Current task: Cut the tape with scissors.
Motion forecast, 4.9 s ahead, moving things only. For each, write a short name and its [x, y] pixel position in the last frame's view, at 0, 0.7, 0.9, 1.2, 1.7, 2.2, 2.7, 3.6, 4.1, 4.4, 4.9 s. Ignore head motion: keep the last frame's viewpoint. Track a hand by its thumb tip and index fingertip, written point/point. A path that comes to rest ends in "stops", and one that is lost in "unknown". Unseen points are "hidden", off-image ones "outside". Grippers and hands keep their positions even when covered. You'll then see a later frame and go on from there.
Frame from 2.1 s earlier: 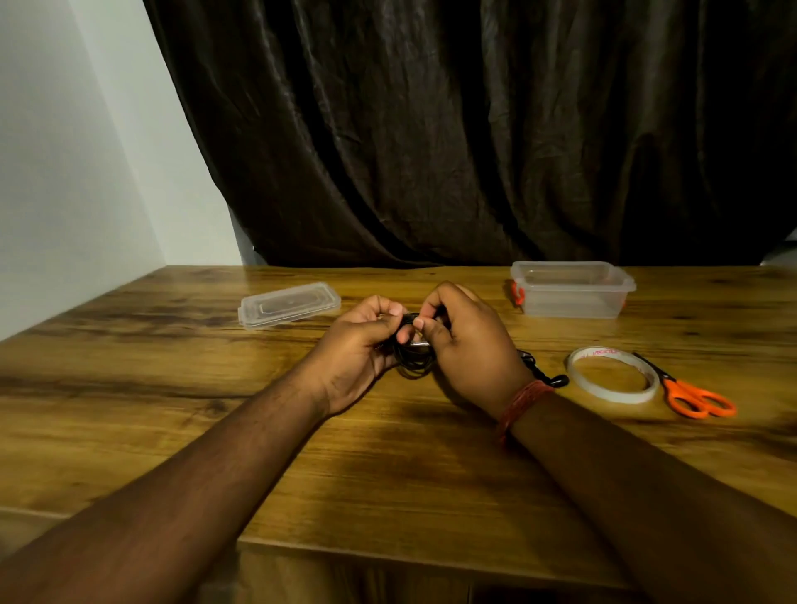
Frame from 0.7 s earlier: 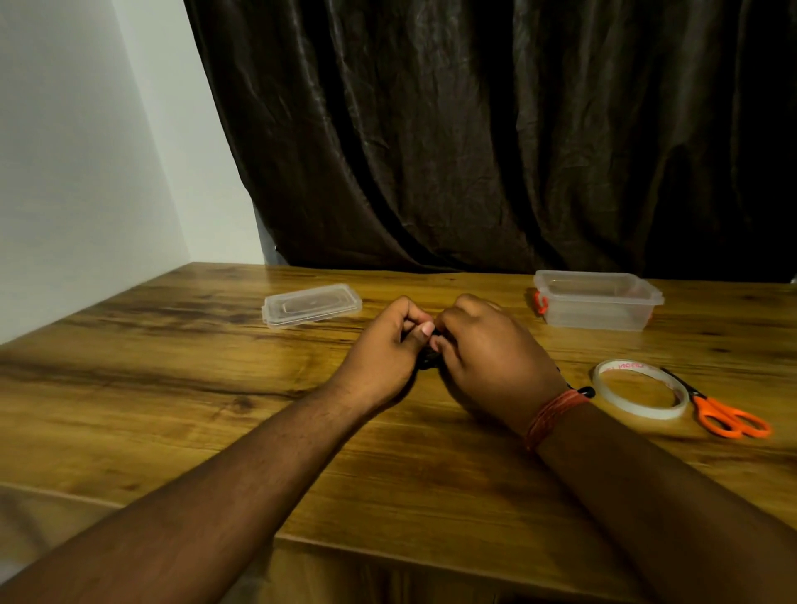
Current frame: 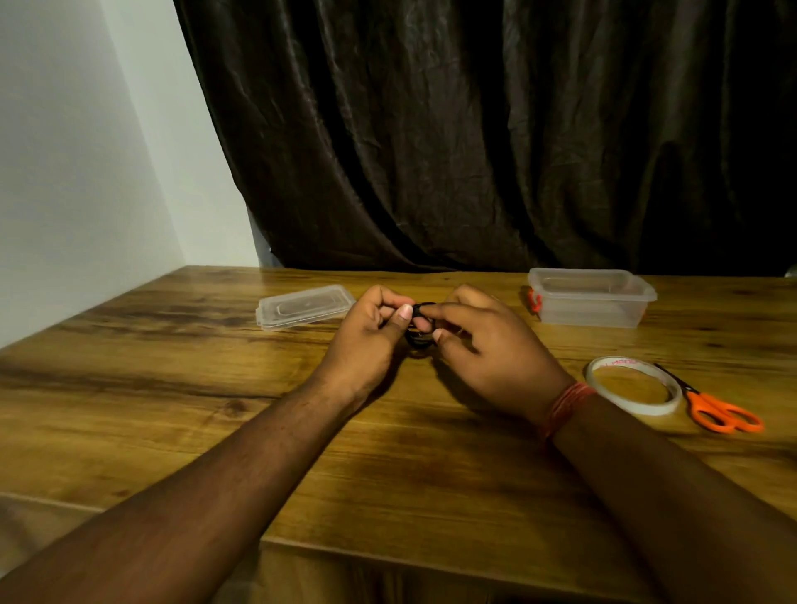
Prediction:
coiled black earphones: [420, 331] [438, 351] [444, 358] [445, 362] [441, 375] [446, 368] [459, 364] [446, 367] [429, 360] [439, 366] [440, 368]
left hand: [406, 308]/[412, 306] [432, 323]/[438, 325] [440, 321]/[447, 326] [442, 322]/[445, 326] [446, 335]/[448, 341] [445, 326]/[448, 330] [444, 333]/[448, 336] [441, 332]/[447, 350] [426, 321]/[438, 334] [436, 324]/[446, 340] [433, 325]/[442, 341]
right hand: [435, 329]/[417, 312] [433, 338]/[444, 326] [435, 346]/[445, 318] [442, 342]/[444, 320] [434, 357]/[432, 315] [447, 350]/[432, 332] [448, 325]/[448, 304] [444, 332]/[434, 317] [433, 328]/[424, 314] [441, 333]/[435, 301] [438, 338]/[435, 322]

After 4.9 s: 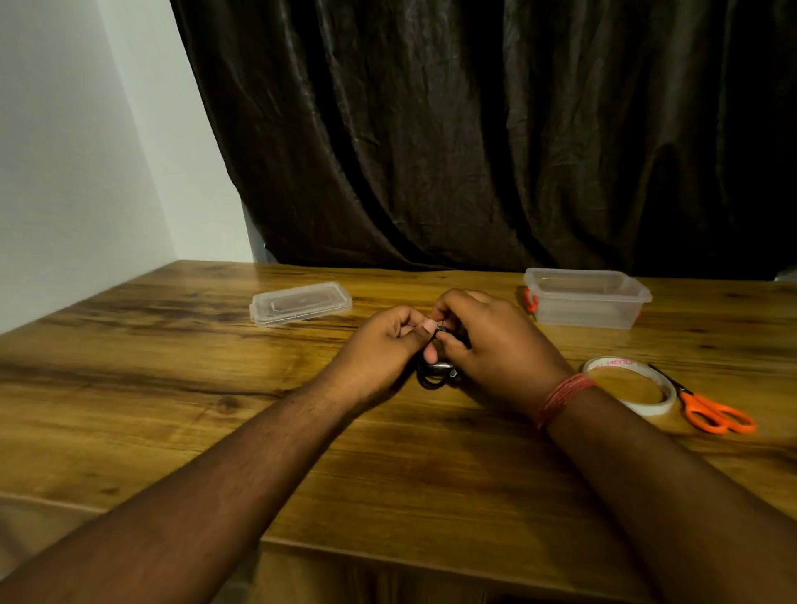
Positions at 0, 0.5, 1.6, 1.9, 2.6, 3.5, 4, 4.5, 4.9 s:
left hand: [431, 323]/[440, 338] [434, 326]/[440, 356] [434, 326]/[435, 353] [439, 327]/[440, 357] [437, 332]/[441, 323] [436, 350]/[437, 341] [433, 335]/[445, 343] [440, 342]/[445, 355] [432, 363]/[442, 350]
right hand: [437, 336]/[434, 319] [443, 333]/[435, 320] [439, 336]/[444, 334] [442, 334]/[447, 328] [451, 322]/[449, 317] [446, 351]/[453, 350] [463, 337]/[461, 348] [444, 362]/[451, 363] [441, 361]/[441, 355]

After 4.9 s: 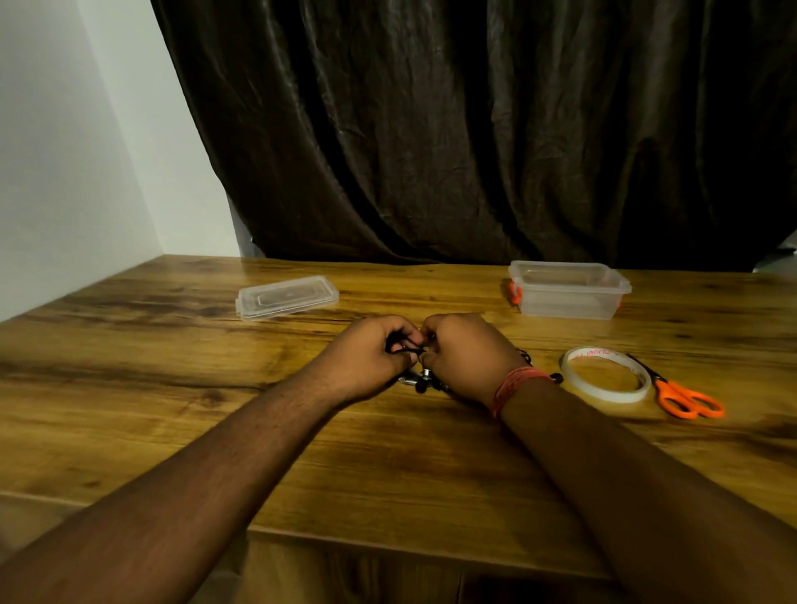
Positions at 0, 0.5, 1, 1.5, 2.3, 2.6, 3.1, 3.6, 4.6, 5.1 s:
coiled black earphones: [418, 370] [421, 356] [419, 336] [415, 330] [412, 334] [414, 340] [420, 336] [414, 329] [417, 345] [421, 341]
left hand: [414, 354]/[423, 341] [414, 337]/[418, 322] [407, 318]/[410, 292] [403, 310]/[407, 292] [401, 309]/[403, 293] [406, 314]/[409, 299] [409, 309]/[410, 295] [400, 307]/[398, 294] [411, 319]/[414, 313] [415, 321]/[413, 303]
right hand: [423, 352]/[423, 346] [427, 328]/[422, 321] [425, 312]/[431, 296] [427, 302]/[431, 295] [419, 314]/[423, 305] [416, 323]/[415, 301] [425, 314]/[432, 296] [439, 288]/[433, 298] [419, 316]/[418, 306] [424, 306]/[427, 307]

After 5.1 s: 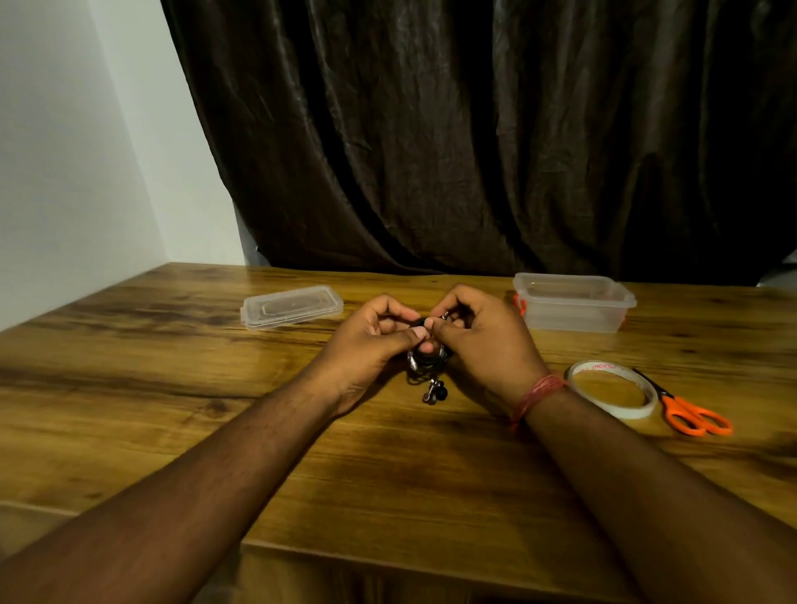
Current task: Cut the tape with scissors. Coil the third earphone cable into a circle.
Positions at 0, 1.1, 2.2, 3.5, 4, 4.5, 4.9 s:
coiled black earphones: [426, 355] [414, 342] [424, 370] [415, 375] [417, 365] [431, 363] [409, 346]
roll of clear tape: [611, 389] [611, 389] [611, 389] [611, 389] [597, 385] [486, 297] [452, 318]
left hand: [421, 335]/[418, 317] [409, 319]/[411, 307] [428, 348]/[425, 338] [417, 351]/[433, 354] [408, 344]/[431, 349] [432, 340]/[444, 348] [448, 332]/[427, 321]
right hand: [430, 320]/[433, 322] [426, 311]/[421, 296] [435, 347]/[439, 340] [439, 345]/[434, 333] [601, 411]/[607, 404] [486, 320]/[481, 314] [451, 338]/[444, 329]

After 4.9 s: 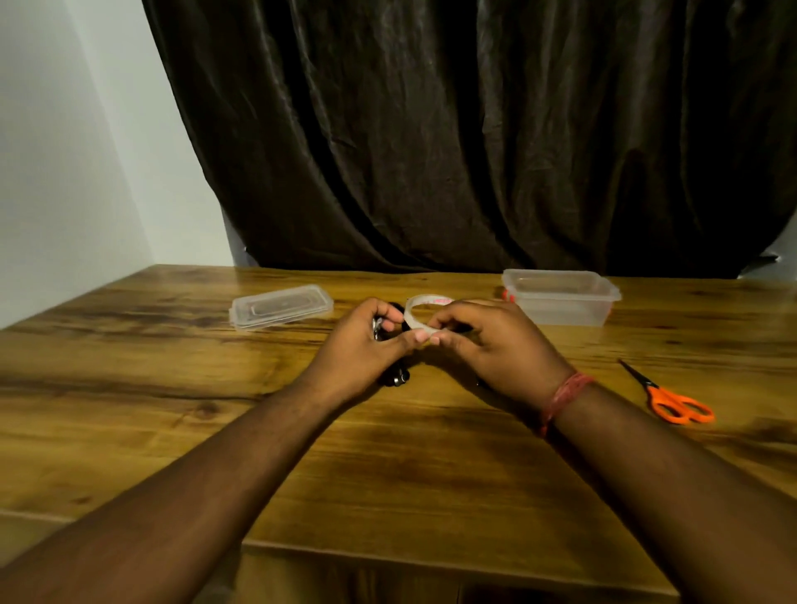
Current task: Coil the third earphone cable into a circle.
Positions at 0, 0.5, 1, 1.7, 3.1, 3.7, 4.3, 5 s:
coiled black earphones: [392, 344] [388, 345] [385, 338] [385, 340] [376, 343] [383, 338] [418, 327] [420, 329]
roll of clear tape: [433, 315] [432, 326] [429, 336] [437, 330] [434, 325] [433, 331] [434, 338] [434, 338]
left hand: [430, 329]/[410, 319] [411, 333]/[403, 320] [416, 335]/[414, 319] [410, 330]/[416, 325] [405, 325]/[418, 332] [407, 329]/[419, 334] [409, 338]/[417, 348] [409, 339]/[416, 351]
right hand: [433, 335]/[426, 327] [426, 343]/[419, 334] [422, 353]/[421, 326] [444, 331]/[437, 304] [457, 313]/[446, 299] [431, 326]/[425, 330] [431, 334]/[425, 338] [433, 334]/[425, 337]

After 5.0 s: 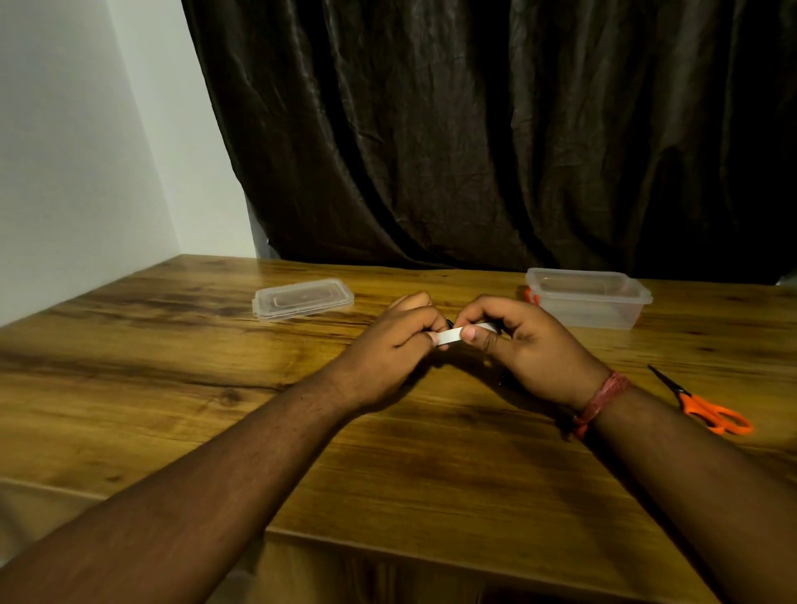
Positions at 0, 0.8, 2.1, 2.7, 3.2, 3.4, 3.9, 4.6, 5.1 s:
coiled black earphones: [448, 324] [450, 321] [449, 321] [408, 321] [415, 327] [412, 326] [413, 319] [416, 328] [410, 319]
roll of clear tape: [463, 334] [467, 331] [468, 330] [462, 314] [464, 318] stops
left hand: [436, 333]/[443, 346] [441, 334]/[448, 344] [443, 331]/[451, 340] [437, 318]/[435, 313] [434, 329]/[436, 329] [431, 324]/[434, 326] [437, 319]/[437, 313] [434, 323]/[435, 322] [432, 309]/[434, 310]

